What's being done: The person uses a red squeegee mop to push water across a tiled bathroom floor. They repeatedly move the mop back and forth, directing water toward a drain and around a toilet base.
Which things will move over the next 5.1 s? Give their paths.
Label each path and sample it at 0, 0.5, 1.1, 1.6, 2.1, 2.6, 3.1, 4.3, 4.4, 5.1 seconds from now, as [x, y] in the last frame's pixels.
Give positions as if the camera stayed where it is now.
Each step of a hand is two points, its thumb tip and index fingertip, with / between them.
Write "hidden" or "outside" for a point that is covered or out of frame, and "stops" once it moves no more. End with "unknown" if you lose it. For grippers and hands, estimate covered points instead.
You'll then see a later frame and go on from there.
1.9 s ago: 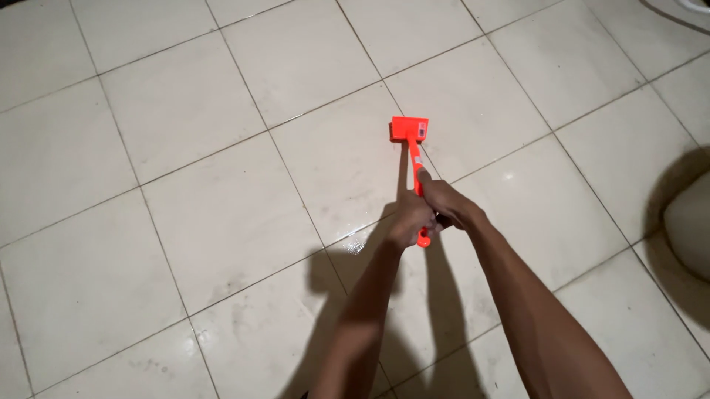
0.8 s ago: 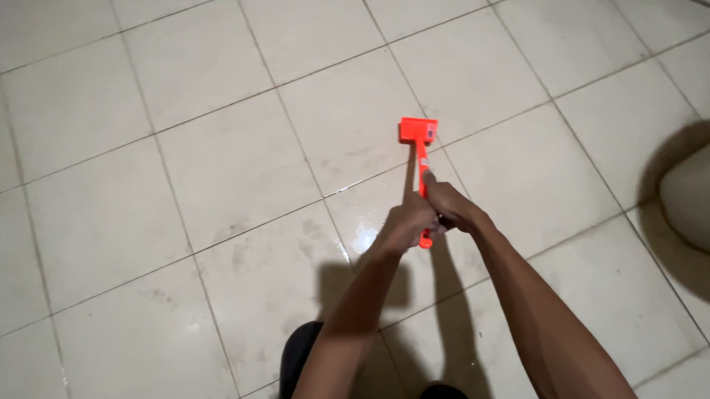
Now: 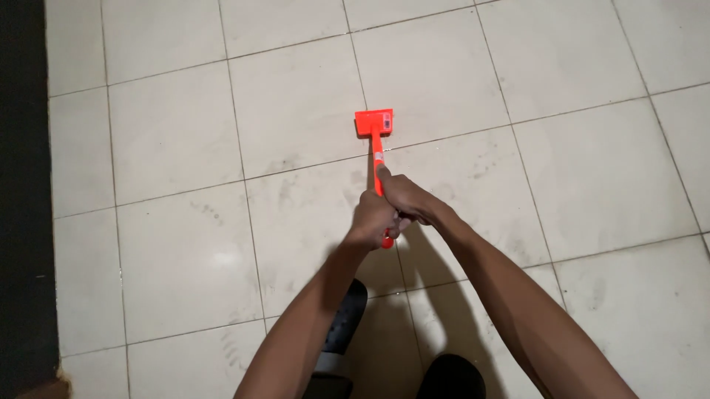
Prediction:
red squeegee mop: [378, 153] [475, 141] [403, 130] [371, 130] [514, 125] [534, 106] [536, 26] [625, 83] [625, 96] [523, 125]
left hand: [397, 200]/[396, 212] [472, 194]/[472, 203] [414, 177]/[416, 188] [384, 173]/[387, 178] [516, 172]/[510, 182] [546, 151]/[545, 159] [531, 75]/[529, 84] [599, 130]/[593, 139] [600, 138]/[593, 149] [514, 171]/[512, 181]
right hand: [384, 164]/[380, 202] [478, 153]/[462, 191] [408, 140]/[401, 179] [363, 148]/[368, 178] [515, 144]/[505, 166] [538, 126]/[521, 149] [538, 36]/[524, 66] [616, 100]/[589, 123] [614, 111]/[585, 133] [520, 138]/[500, 168]

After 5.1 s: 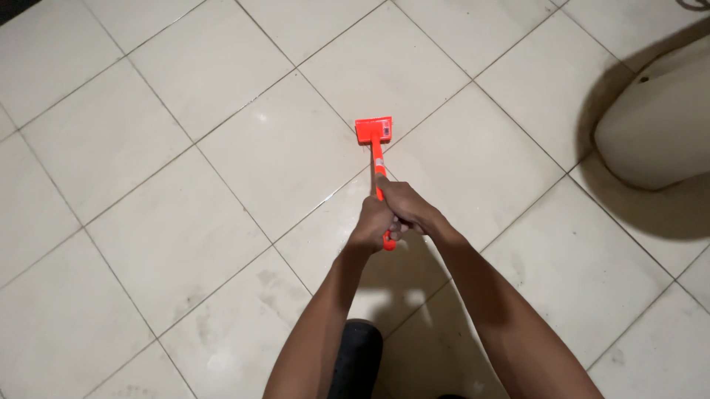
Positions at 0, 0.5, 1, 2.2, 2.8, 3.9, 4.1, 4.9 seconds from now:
red squeegee mop: [378, 160] [377, 145] [369, 78] [389, 147] [397, 90] [458, 134] [484, 157] [488, 159]
left hand: [395, 200]/[396, 211] [403, 187]/[407, 189] [394, 119]/[396, 127] [408, 189]/[413, 197] [415, 132]/[418, 141] [466, 180]/[467, 193] [486, 202]/[486, 212] [486, 193]/[487, 200]
right hand: [381, 174]/[380, 205] [385, 158]/[392, 187] [374, 91]/[376, 120] [393, 158]/[393, 190] [403, 101]/[399, 134] [462, 147]/[454, 177] [486, 169]/[473, 200] [489, 168]/[477, 193]

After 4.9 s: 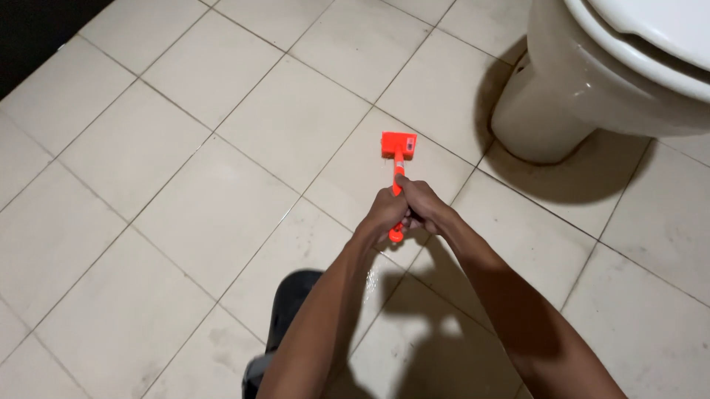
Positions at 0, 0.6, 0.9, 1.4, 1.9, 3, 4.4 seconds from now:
red squeegee mop: [398, 168] [414, 94] [420, 95] [456, 158] [442, 107] [422, 84] [392, 140]
left hand: [407, 200]/[409, 205] [420, 124]/[420, 134] [423, 126]/[424, 137] [460, 203]/[457, 204] [441, 143]/[435, 156] [416, 119]/[412, 132] [397, 177]/[396, 186]
right hand: [400, 177]/[398, 202] [414, 111]/[404, 132] [422, 109]/[409, 128] [458, 170]/[443, 193] [440, 118]/[425, 141] [418, 100]/[403, 122] [390, 158]/[383, 181]

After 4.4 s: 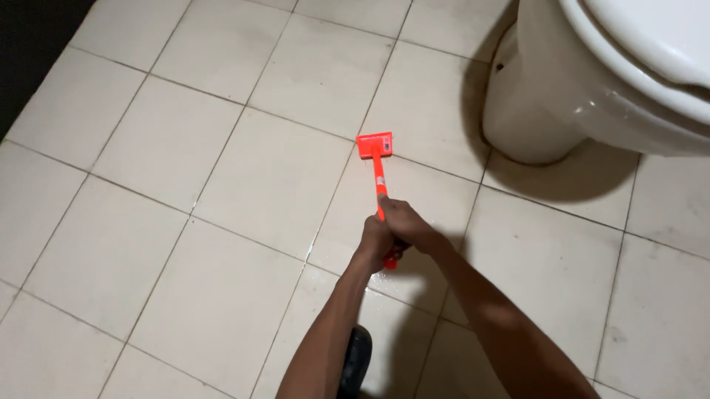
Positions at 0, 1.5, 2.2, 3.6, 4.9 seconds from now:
red squeegee mop: [379, 177] [372, 232] [440, 265] [379, 292] [564, 278]
left hand: [397, 218]/[398, 228] [394, 270]/[401, 280] [453, 317]/[453, 329] [404, 331]/[409, 340] [562, 324]/[569, 332]
right hand: [382, 196]/[380, 220] [381, 252]/[382, 275] [443, 288]/[432, 312] [388, 305]/[386, 328] [558, 299]/[542, 319]

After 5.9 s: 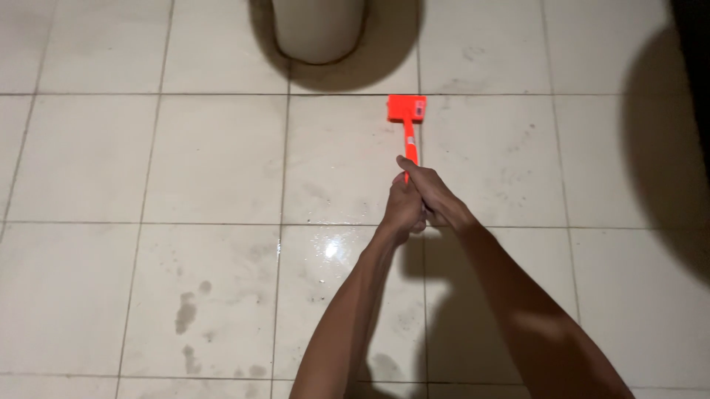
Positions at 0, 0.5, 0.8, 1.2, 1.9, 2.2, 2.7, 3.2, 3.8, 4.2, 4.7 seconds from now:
red squeegee mop: [410, 137] [340, 164] [307, 187] [401, 177] [290, 223] [317, 225] [394, 215] [296, 238] [380, 202] [414, 190] [360, 181]
left hand: [416, 174]/[422, 184] [348, 201]/[361, 205] [323, 227]/[333, 232] [403, 215]/[409, 227] [290, 264]/[304, 277] [314, 269]/[321, 280] [382, 254]/[383, 271] [273, 273]/[271, 301] [362, 236]/[363, 255] [412, 222]/[423, 231] [364, 223]/[375, 232]
right hand: [404, 156]/[395, 185] [335, 189]/[338, 210] [305, 213]/[313, 232] [388, 194]/[384, 219] [280, 243]/[284, 264] [305, 239]/[307, 262] [376, 227]/[367, 244] [275, 249]/[271, 277] [363, 208]/[356, 230] [407, 198]/[398, 226] [353, 199]/[352, 226]

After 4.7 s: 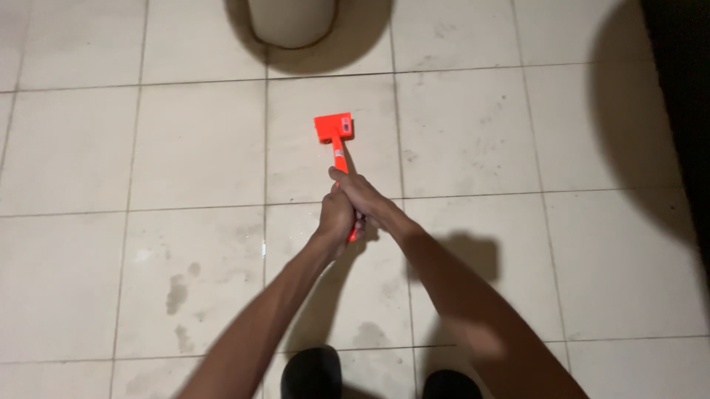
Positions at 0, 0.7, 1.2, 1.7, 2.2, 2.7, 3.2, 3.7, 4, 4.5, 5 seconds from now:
red squeegee mop: [338, 152] [469, 146] [372, 128] [459, 108] [442, 119] [431, 132] [526, 132] [429, 125] [415, 145] [499, 160] [339, 162]
left hand: [345, 193]/[357, 201] [460, 184]/[470, 201] [376, 163]/[387, 178] [456, 143]/[463, 152] [455, 165]/[458, 168] [430, 170]/[441, 186] [513, 164]/[522, 176] [439, 164]/[451, 172] [433, 182]/[445, 191] [485, 190]/[490, 206] [346, 198]/[362, 211]
right hand: [332, 169]/[334, 196] [459, 164]/[450, 192] [369, 145]/[367, 173] [452, 125]/[443, 152] [437, 140]/[433, 166] [429, 150]/[423, 180] [517, 140]/[496, 167] [426, 145]/[421, 174] [416, 164]/[415, 195] [487, 171]/[467, 195] [334, 177]/[332, 204]

